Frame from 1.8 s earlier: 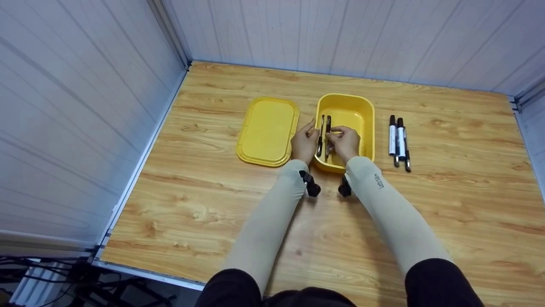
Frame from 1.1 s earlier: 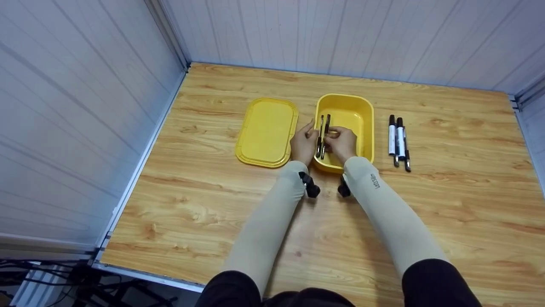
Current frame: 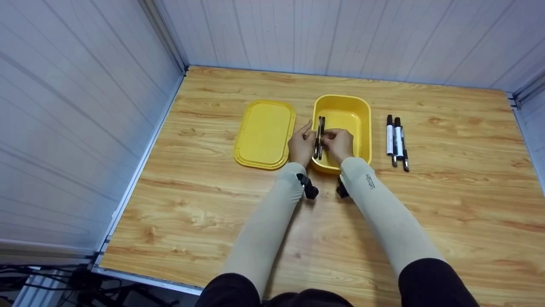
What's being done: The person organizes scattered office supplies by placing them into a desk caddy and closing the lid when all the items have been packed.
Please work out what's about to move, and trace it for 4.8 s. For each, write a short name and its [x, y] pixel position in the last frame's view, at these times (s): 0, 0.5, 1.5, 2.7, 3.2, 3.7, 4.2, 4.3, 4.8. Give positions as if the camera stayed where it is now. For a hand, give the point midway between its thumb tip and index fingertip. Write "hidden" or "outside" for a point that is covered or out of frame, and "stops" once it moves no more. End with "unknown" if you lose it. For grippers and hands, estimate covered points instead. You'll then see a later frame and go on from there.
right hand: [319, 134] [318, 134] [331, 124] [391, 119] [412, 123] [411, 129] [404, 137] stops

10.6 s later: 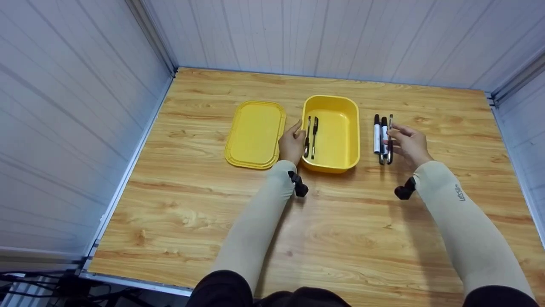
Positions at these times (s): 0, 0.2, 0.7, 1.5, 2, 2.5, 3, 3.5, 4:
black-capped gel pen: [390, 139] [388, 139] [385, 139] [382, 139] [377, 138] [373, 138] [369, 138] [364, 137] [357, 137]
right hand: [387, 126] [385, 126] [382, 126] [378, 126] [374, 125] [369, 124] [364, 124] [359, 123] [353, 123]

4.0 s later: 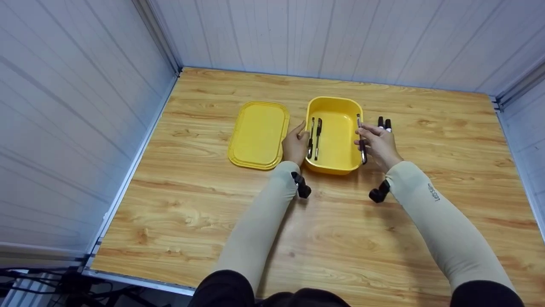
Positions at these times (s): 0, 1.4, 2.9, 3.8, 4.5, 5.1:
black-capped gel pen: [361, 139] [350, 139] [337, 136] [334, 135] stops
right hand: [357, 125] [347, 125] [334, 123] [331, 122] stops

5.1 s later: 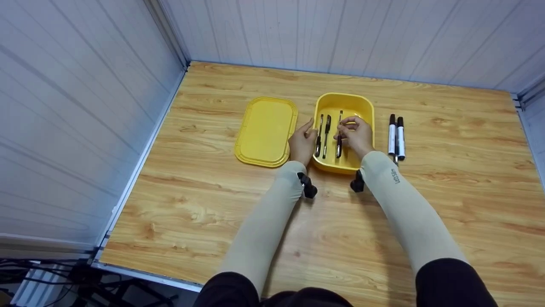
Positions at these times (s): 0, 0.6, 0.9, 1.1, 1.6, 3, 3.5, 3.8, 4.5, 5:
right hand: [337, 123] [336, 124] [333, 126] [333, 127] [332, 128] [328, 132] [329, 132] [328, 132] [338, 116] [357, 109]

